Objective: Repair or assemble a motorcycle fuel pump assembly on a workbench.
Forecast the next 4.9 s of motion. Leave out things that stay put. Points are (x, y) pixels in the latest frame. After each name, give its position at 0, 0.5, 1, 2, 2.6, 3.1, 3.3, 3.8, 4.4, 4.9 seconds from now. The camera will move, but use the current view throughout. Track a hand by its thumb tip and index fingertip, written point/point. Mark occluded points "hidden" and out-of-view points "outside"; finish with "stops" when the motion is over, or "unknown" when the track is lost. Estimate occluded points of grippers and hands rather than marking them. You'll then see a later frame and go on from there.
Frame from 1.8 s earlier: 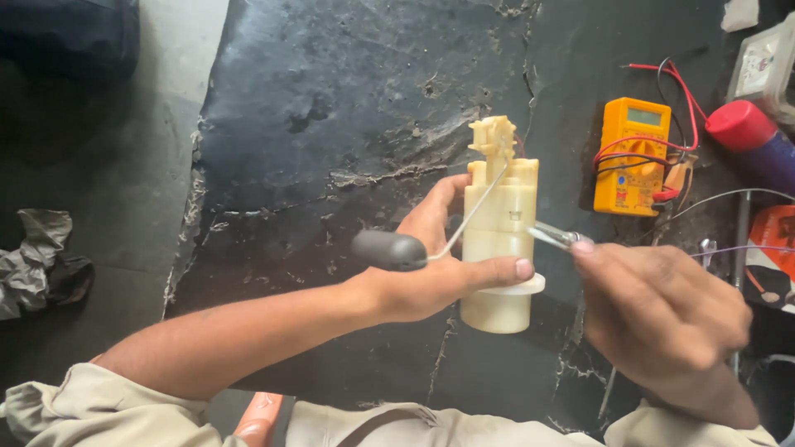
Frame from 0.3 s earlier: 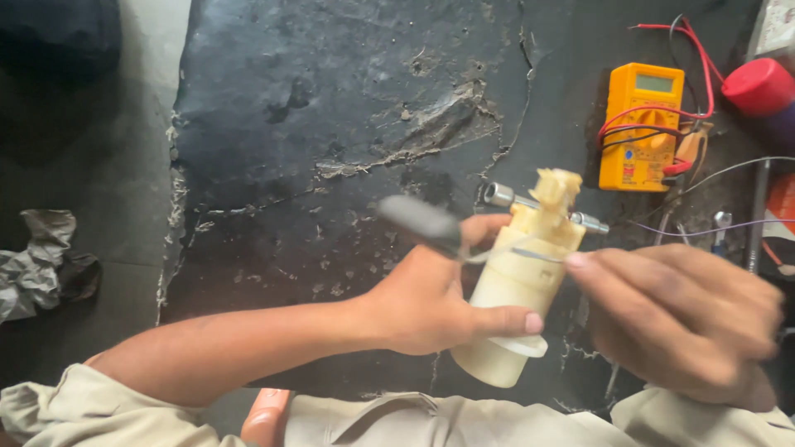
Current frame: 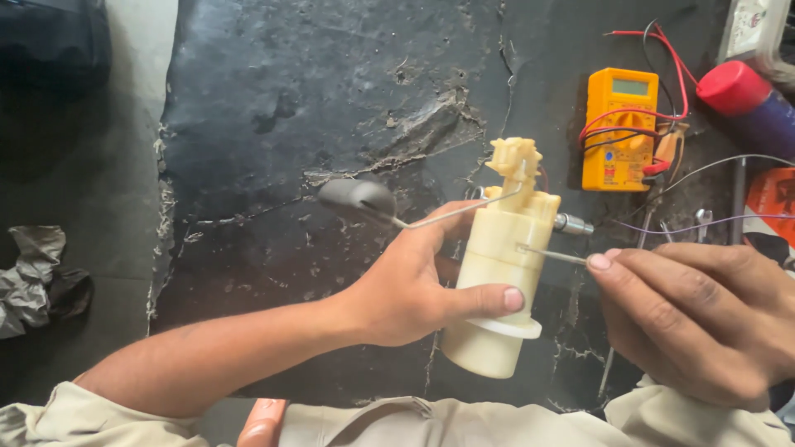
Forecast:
cream plastic fuel pump assembly with float: (503, 261) (502, 257) (468, 208) (464, 196) (470, 185) (530, 187) (524, 190) (531, 188) (517, 169) (538, 202)
small red-handled screwdriver: (581, 261) (590, 262) (501, 283) (539, 268) (575, 225) hidden hidden hidden (552, 137) (557, 181)
left hand: (515, 305)/(509, 211) (515, 301)/(499, 206) (497, 246)/(436, 159) (501, 240)/(427, 141) (497, 244)/(439, 138) (500, 248)/(483, 154) (495, 252)/(500, 174) (488, 222)/(493, 177) (495, 238)/(459, 98) (504, 280)/(489, 135)
right hand: (629, 285)/(611, 274) (624, 285)/(608, 263) (547, 298)/(519, 282) (579, 276)/(565, 257) (510, 273)/(551, 226) (562, 269)/(519, 167) (556, 272)/(518, 172) (580, 266)/(493, 166) (600, 222)/(501, 165) (597, 264)/(511, 170)

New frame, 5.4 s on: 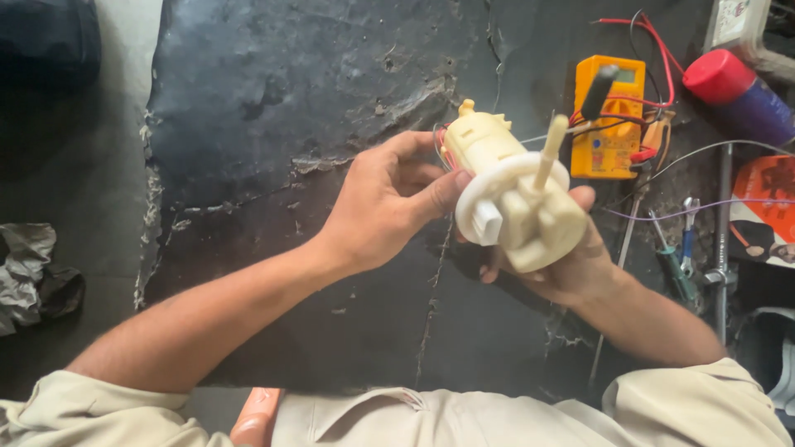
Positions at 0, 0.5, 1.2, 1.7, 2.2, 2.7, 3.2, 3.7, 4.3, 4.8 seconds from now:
cream plastic fuel pump assembly with float: (507, 186) (500, 182) (505, 171) (481, 179) (435, 158) (439, 153) (443, 158) (445, 161) (450, 150) (470, 150)
small red-handled screwdriver: (536, 205) (543, 249) (535, 251) (533, 250) (630, 310) (478, 335) (466, 300) (463, 297) (603, 340) (565, 250)
left hand: (463, 180)/(460, 144) (447, 163)/(471, 143) (441, 156)/(447, 140) (426, 165)/(449, 123) (369, 143)/(416, 77) (373, 150)/(405, 76) (378, 152)/(414, 79) (383, 154)/(415, 83) (401, 132)/(395, 77) (417, 147)/(390, 62)
right hand: (591, 193)/(482, 162) (587, 182)/(492, 186) (586, 176)/(501, 188) (555, 188)/(488, 170) (635, 306)/(655, 271) (476, 365)/(513, 375) (462, 330)/(496, 341) (474, 339)/(498, 344) (535, 301)/(566, 280) (455, 242)/(532, 151)

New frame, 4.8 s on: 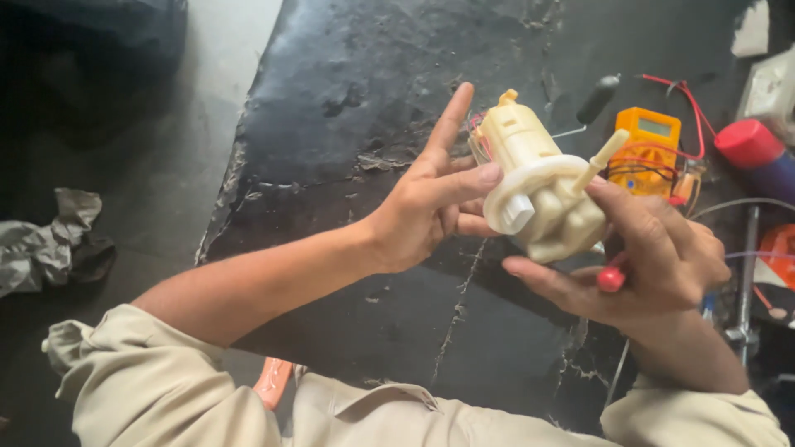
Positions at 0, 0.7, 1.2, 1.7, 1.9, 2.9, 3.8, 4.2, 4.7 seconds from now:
cream plastic fuel pump assembly with float: (534, 176) (524, 166) (543, 179) (541, 177) (543, 187) (519, 150) (521, 151) (517, 143) (516, 140)
small red-handled screwdriver: (615, 273) (563, 316) (533, 298) (532, 292) (529, 286) (492, 296) (502, 290) (425, 344) (426, 339)
left hand: (492, 166)/(465, 96) (476, 148)/(521, 133) (497, 177)/(520, 127) (490, 168)/(524, 142) (484, 149)/(524, 173) (494, 124)/(503, 145) (490, 123)/(512, 142) (474, 112)/(508, 146) (468, 102)/(516, 131)
right hand: (508, 257)/(594, 182) (500, 319)/(562, 250) (427, 331)/(448, 317) (421, 327)/(445, 312) (423, 328)/(445, 313) (422, 364)/(433, 341) (422, 368)/(435, 340) (432, 364)/(435, 335) (431, 353)/(433, 328)

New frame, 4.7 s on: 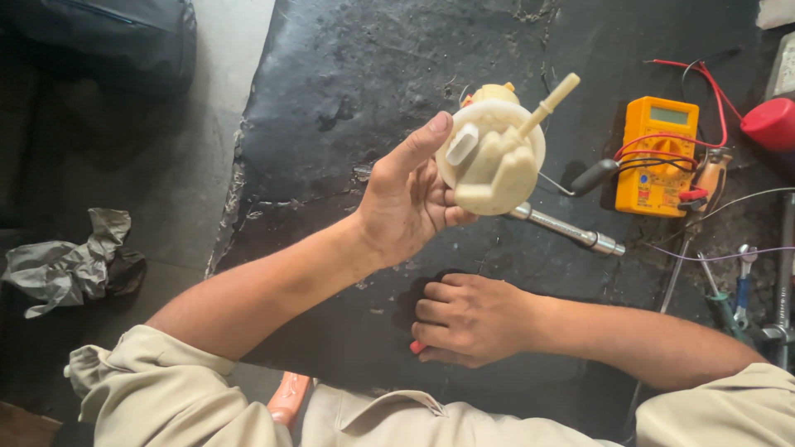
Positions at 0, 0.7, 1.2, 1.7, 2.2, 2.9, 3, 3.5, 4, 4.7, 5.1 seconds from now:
cream plastic fuel pump assembly with float: (489, 149) (483, 141) (481, 125) (508, 161) (504, 145) (515, 175) (518, 163) (527, 184) (517, 176) (513, 181) (512, 183)
small red-handled screwdriver: (417, 345) (407, 341) (408, 339) (433, 335) (433, 335) (433, 335) (433, 335) (433, 335) (422, 345) (626, 295) (578, 287)
left hand: (436, 116)/(492, 139) (423, 106)/(500, 149) (414, 94)/(500, 139) (494, 256)/(511, 135) (488, 211)/(501, 105) (475, 204)/(501, 134) (473, 205)/(504, 135) (483, 211)/(517, 143) stops
right hand: (422, 360)/(424, 334) (412, 351)/(421, 330) (412, 352)/(420, 329) (447, 370)/(471, 353) (497, 208)/(533, 142) (527, 220)/(582, 188) (562, 239)/(603, 229) (558, 225)/(554, 234) (455, 375)/(450, 339) (638, 330)/(691, 329) (582, 311)/(626, 329)

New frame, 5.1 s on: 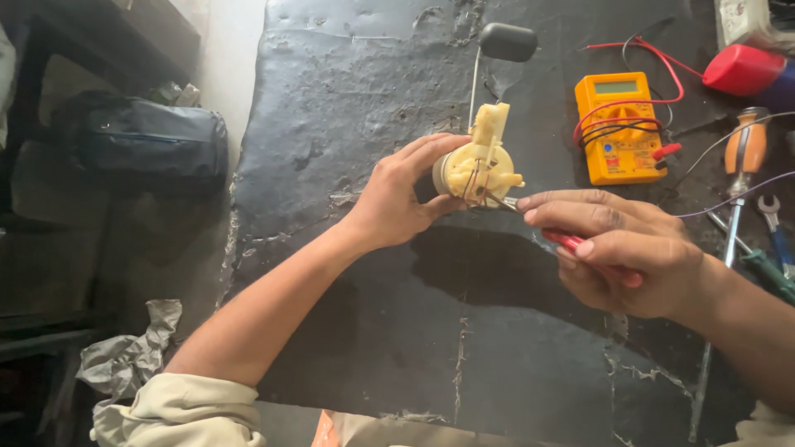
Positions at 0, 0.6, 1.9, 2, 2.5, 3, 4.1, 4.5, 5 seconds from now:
cream plastic fuel pump assembly with float: (477, 170) (476, 170) (475, 213) (475, 211) (474, 210) (488, 183) (480, 181) (477, 163) (471, 163)
small red-handled screwdriver: (549, 233) (547, 236) (560, 290) (558, 291) (547, 279) (676, 328) (735, 263) (650, 229) (624, 228)
left hand: (467, 206)/(468, 136) (465, 207)/(469, 136) (457, 216)/(474, 169) (458, 218)/(473, 169) (458, 215)/(475, 165) (479, 219)/(451, 166) (494, 231)/(453, 167) (496, 209)/(425, 162) (492, 214)/(405, 122)
right hand: (555, 250)/(581, 243) (543, 249)/(568, 243) (547, 296)/(566, 291) (542, 298)/(562, 290) (534, 280)/(562, 284) (671, 311)/(693, 304) (714, 307)/(734, 310) (627, 231)/(654, 228) (596, 228)/(627, 237)

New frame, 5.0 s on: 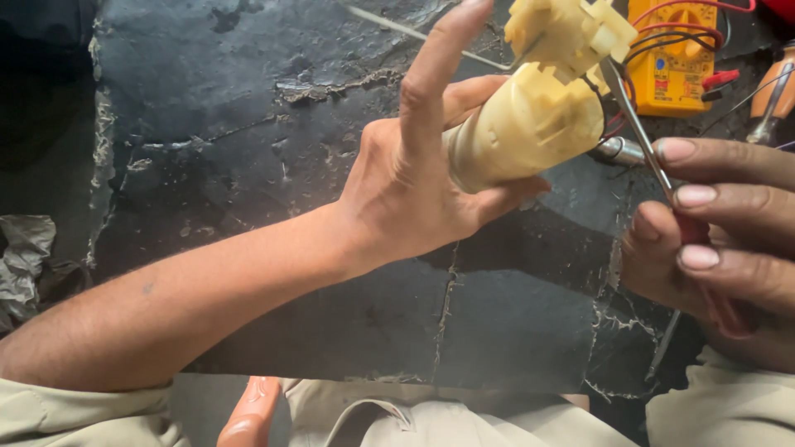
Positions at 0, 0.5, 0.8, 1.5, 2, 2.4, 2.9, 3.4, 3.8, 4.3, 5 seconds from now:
cream plastic fuel pump assembly with float: (537, 118) (541, 133) (535, 133) (529, 133) (518, 133) (536, 126) (525, 105) (538, 103) (533, 100) (536, 110) (518, 67)
small red-handled screwdriver: (683, 217) (688, 237) (734, 229) (652, 245) (648, 232) (670, 234) (671, 211) (670, 200) (670, 188) (684, 222) (585, 213)
left hand: (532, 190)/(453, 33) (530, 203)/(491, 12) (507, 197)/(495, 25) (501, 194)/outside (509, 197)/(524, 4) (522, 194)/outside (511, 173)/outside (521, 180)/outside (519, 174)/outside (512, 162)/outside (492, 141)/outside
right hand: (643, 212)/(706, 239) (710, 296)/(719, 282) (730, 321)/(743, 309) (607, 262)/(694, 275) (600, 244)/(695, 262) (644, 248)/(713, 275) (612, 214)/(722, 231) (620, 187)/(698, 213) (625, 200)/(729, 215) (642, 267)/(691, 238) (576, 233)/(581, 223)

